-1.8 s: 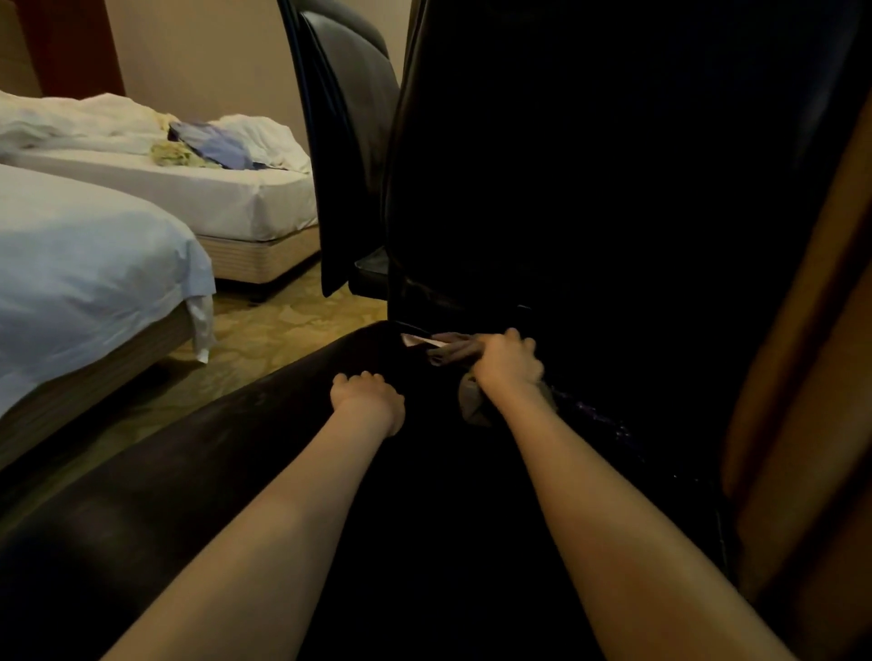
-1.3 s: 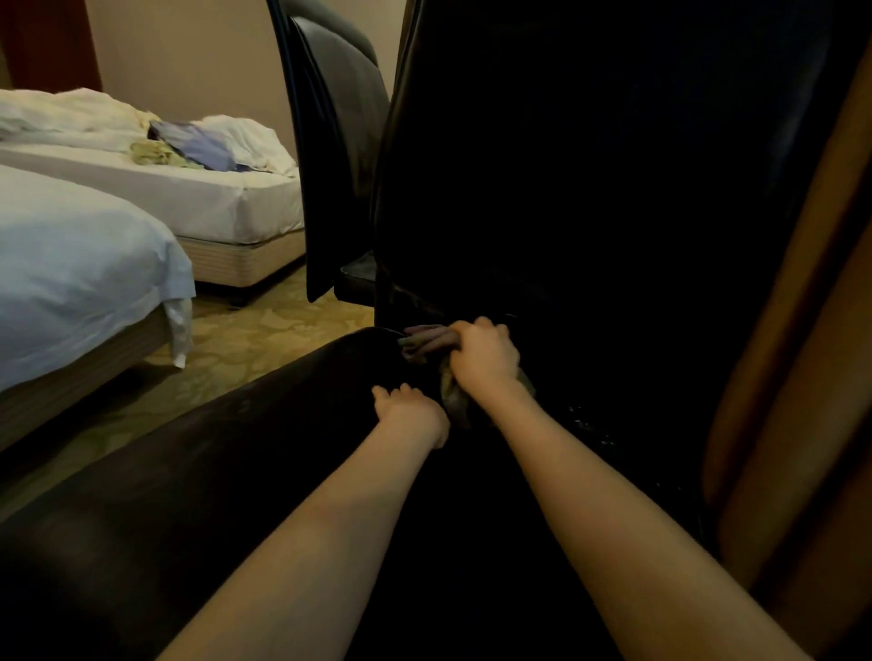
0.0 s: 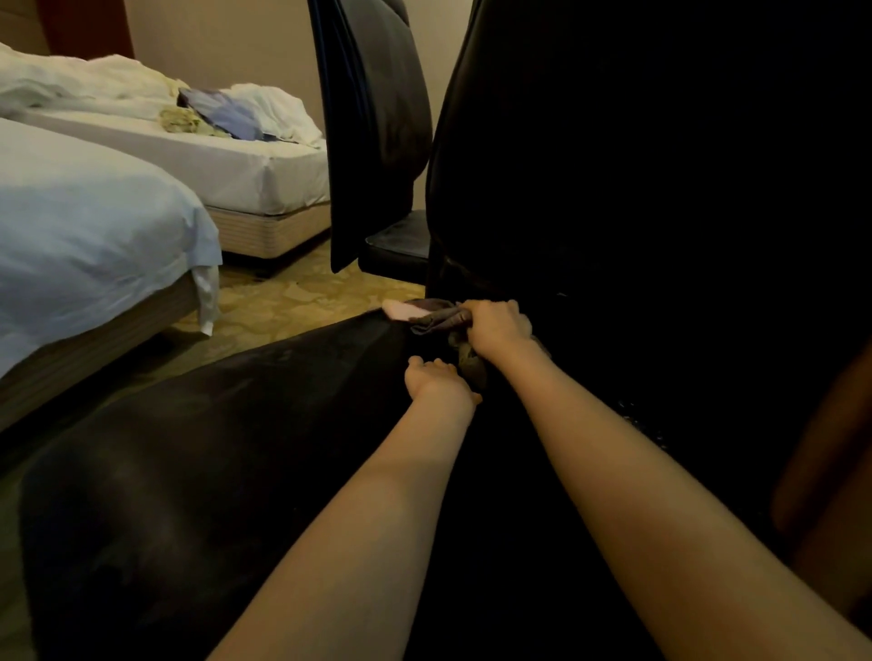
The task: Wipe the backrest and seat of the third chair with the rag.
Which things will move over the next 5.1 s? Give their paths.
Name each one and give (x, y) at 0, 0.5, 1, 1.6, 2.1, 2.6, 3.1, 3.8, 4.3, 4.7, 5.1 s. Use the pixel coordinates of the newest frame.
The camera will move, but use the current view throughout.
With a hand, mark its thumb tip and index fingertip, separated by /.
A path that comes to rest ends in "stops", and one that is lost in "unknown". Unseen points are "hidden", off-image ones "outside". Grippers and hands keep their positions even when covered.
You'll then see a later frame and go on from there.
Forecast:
gray-green striped rag: (456, 331) (685, 447) (612, 396) (807, 515) (642, 456) (758, 472) (801, 523) (698, 513) (665, 425) (658, 425) (643, 417)
left hand: (458, 397)/(451, 372) (458, 396)/(454, 373) (599, 464)/(560, 430) (596, 484)/(547, 432) (590, 476)/(546, 427) (577, 467)/(548, 423) (532, 455)/(520, 403) (541, 413)/(533, 368) (575, 370)/(533, 382) (652, 369)/(598, 385) (568, 399)/(563, 385)
right hand: (474, 321)/(462, 306) (696, 425)/(677, 406) (638, 377)/(615, 358) (821, 470)/(829, 463) (673, 445)/(660, 419) (819, 437)/(777, 402) (854, 509)/(830, 486) (742, 473)/(706, 446) (691, 377)/(689, 371) (679, 360)/(665, 371) (733, 321)/(672, 338)

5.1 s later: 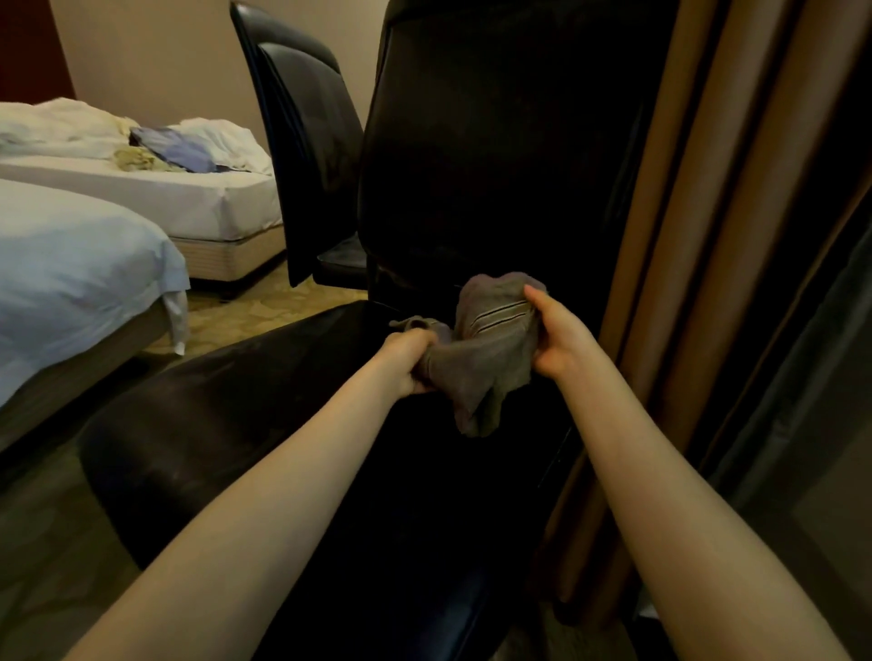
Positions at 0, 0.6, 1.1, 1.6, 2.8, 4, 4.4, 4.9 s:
gray-green striped rag: (484, 350) (484, 356) (479, 351) (474, 319) (439, 386) (442, 378) (429, 386) (369, 468)
left hand: (439, 344)/(441, 339) (480, 301)/(492, 322) (404, 314)/(430, 309) (439, 264)/(460, 258) (355, 414)/(342, 403) (368, 382)/(375, 352) (298, 434)/(280, 425) (262, 472)/(278, 447)
right hand: (517, 287)/(498, 302) (497, 285)/(484, 290) (564, 322)/(539, 336) (543, 291)/(470, 322) (380, 405)/(396, 364) (394, 387)/(425, 349) (375, 402)/(405, 363) (296, 539)/(314, 463)

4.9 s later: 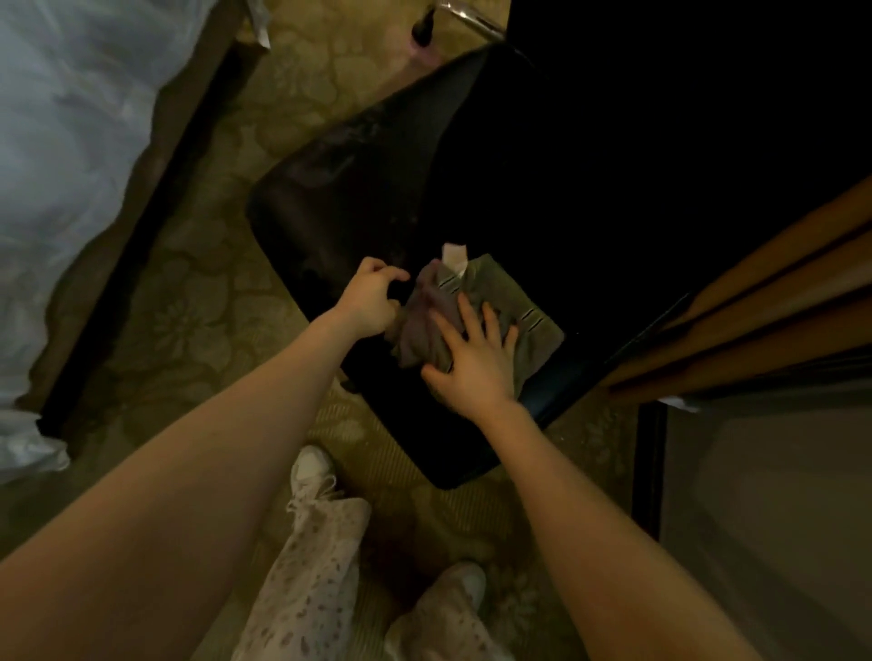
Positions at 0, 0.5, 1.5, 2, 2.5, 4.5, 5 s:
gray-green striped rag: (477, 320) (478, 333) (662, 263) (655, 338) (587, 339) hidden hidden
black leather swivel chair: (593, 164) (593, 164) (593, 164) (593, 164) (593, 164) (626, 81) (596, 75)
left hand: (393, 303)/(402, 275) (399, 291)/(402, 261) (521, 291)/(508, 252) (521, 291)/(505, 251) (484, 296)/(506, 266) (464, 90)/(458, 80) (448, 95)/(448, 80)
right hand: (423, 364)/(433, 305) (436, 371)/(440, 333) (637, 256)/(668, 233) (668, 323)/(656, 333) (543, 365)/(565, 336) unknown

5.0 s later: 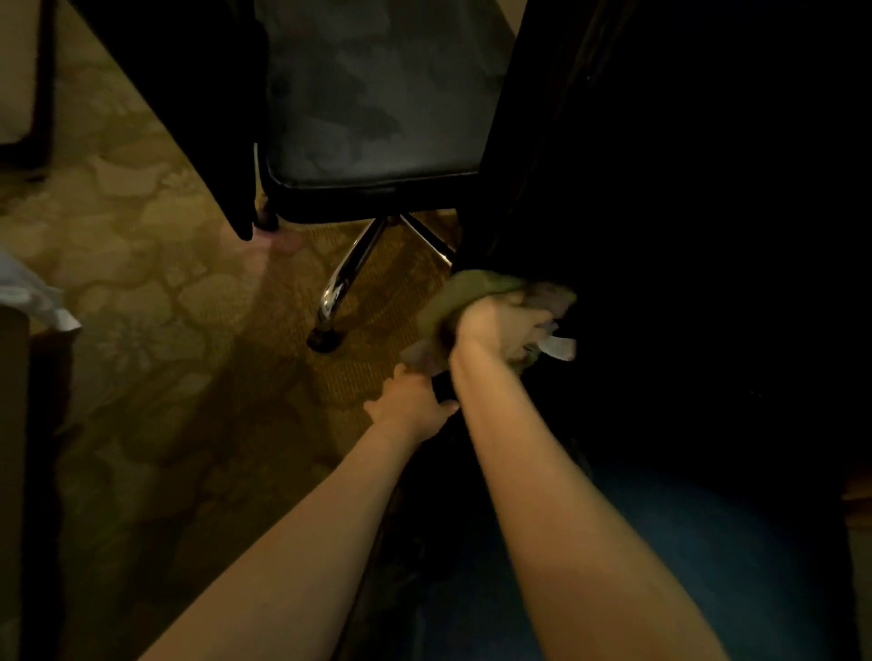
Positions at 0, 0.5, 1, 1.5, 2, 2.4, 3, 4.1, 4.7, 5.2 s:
gray-green striped rag: hidden (425, 326) (577, 369) (493, 345) (477, 325) (420, 421) (568, 481) hidden hidden hidden
black leather swivel chair: (640, 334) (656, 339) (638, 330) (636, 333) (637, 343) (637, 343) (602, 379) hidden hidden hidden
left hand: (449, 397)/(421, 361) (439, 398)/(415, 379) (457, 399)/(429, 371) (443, 410)/(423, 377) (374, 402)/(376, 368) (350, 440)/(354, 422) (368, 497)/(388, 491) unknown

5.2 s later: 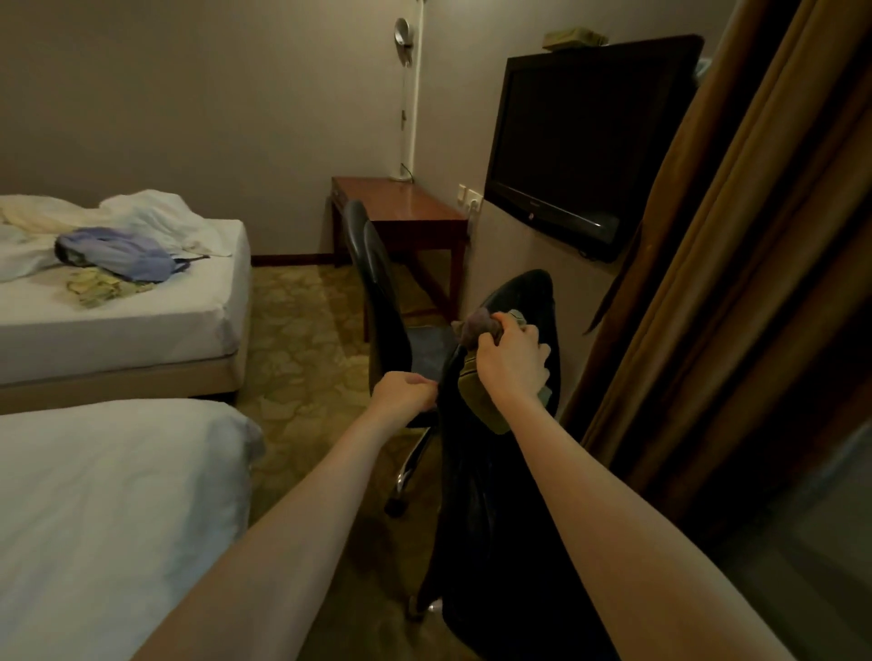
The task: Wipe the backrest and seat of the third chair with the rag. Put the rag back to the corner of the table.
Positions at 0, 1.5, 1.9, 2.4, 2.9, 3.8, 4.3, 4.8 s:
gray-green striped rag: (490, 368) (373, 417) (405, 436) (397, 436) (372, 421) (246, 296) (270, 236) (280, 214)
black leather swivel chair: (511, 511) (492, 557) (503, 585) (546, 635) (577, 623) (577, 623) hidden hidden
left hand: (434, 386)/(442, 392) (375, 390)/(367, 386) (411, 411)/(401, 405) (401, 411)/(388, 405) (373, 393)/(355, 397) (235, 259)/(245, 272) (254, 203)/(265, 219) (244, 183)/(260, 199)
right hand: (490, 332)/(497, 312) (497, 416)/(511, 411) (518, 450)/(555, 417) (510, 443)/(537, 403) (413, 404)/(429, 374) (265, 290)/(267, 322) (281, 223)/(295, 237) (288, 194)/(302, 196)

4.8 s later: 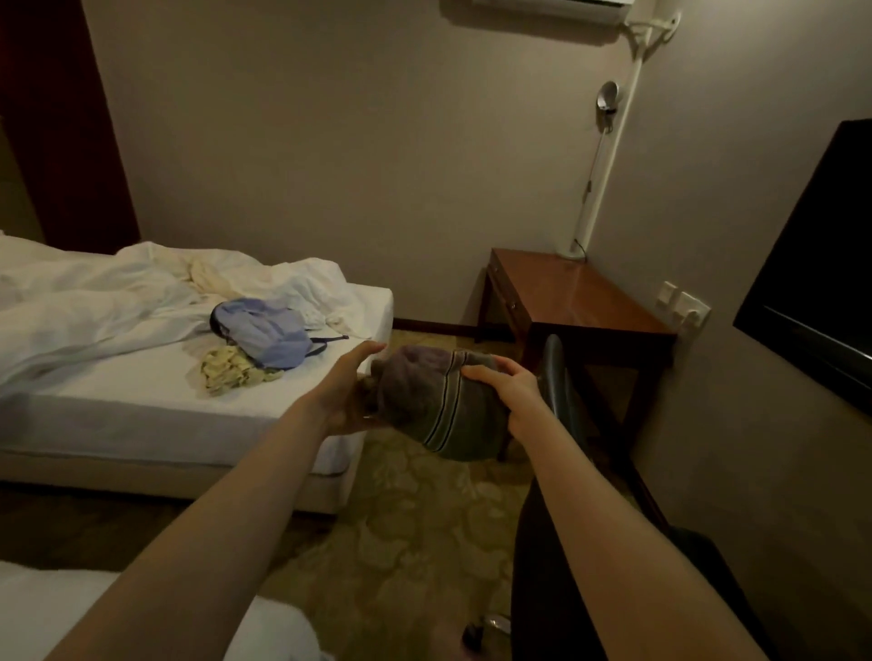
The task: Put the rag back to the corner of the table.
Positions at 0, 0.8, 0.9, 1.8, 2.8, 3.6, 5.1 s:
gray-green striped rag: (439, 401) (438, 287) (446, 278) (445, 231) (481, 215) (499, 213) (566, 242)
left hand: (391, 347)/(411, 372) (437, 273)/(434, 264) (445, 262)/(443, 252) (444, 221)/(442, 215) (482, 205)/(481, 200) (499, 205)/(499, 203) (565, 236)/(566, 236)
right hand: (461, 369)/(480, 359) (449, 275)/(462, 267) (456, 267)/(469, 263) (454, 233)/(470, 230) (488, 216)/(495, 214) (505, 212)/(512, 213) (574, 238)/(584, 240)

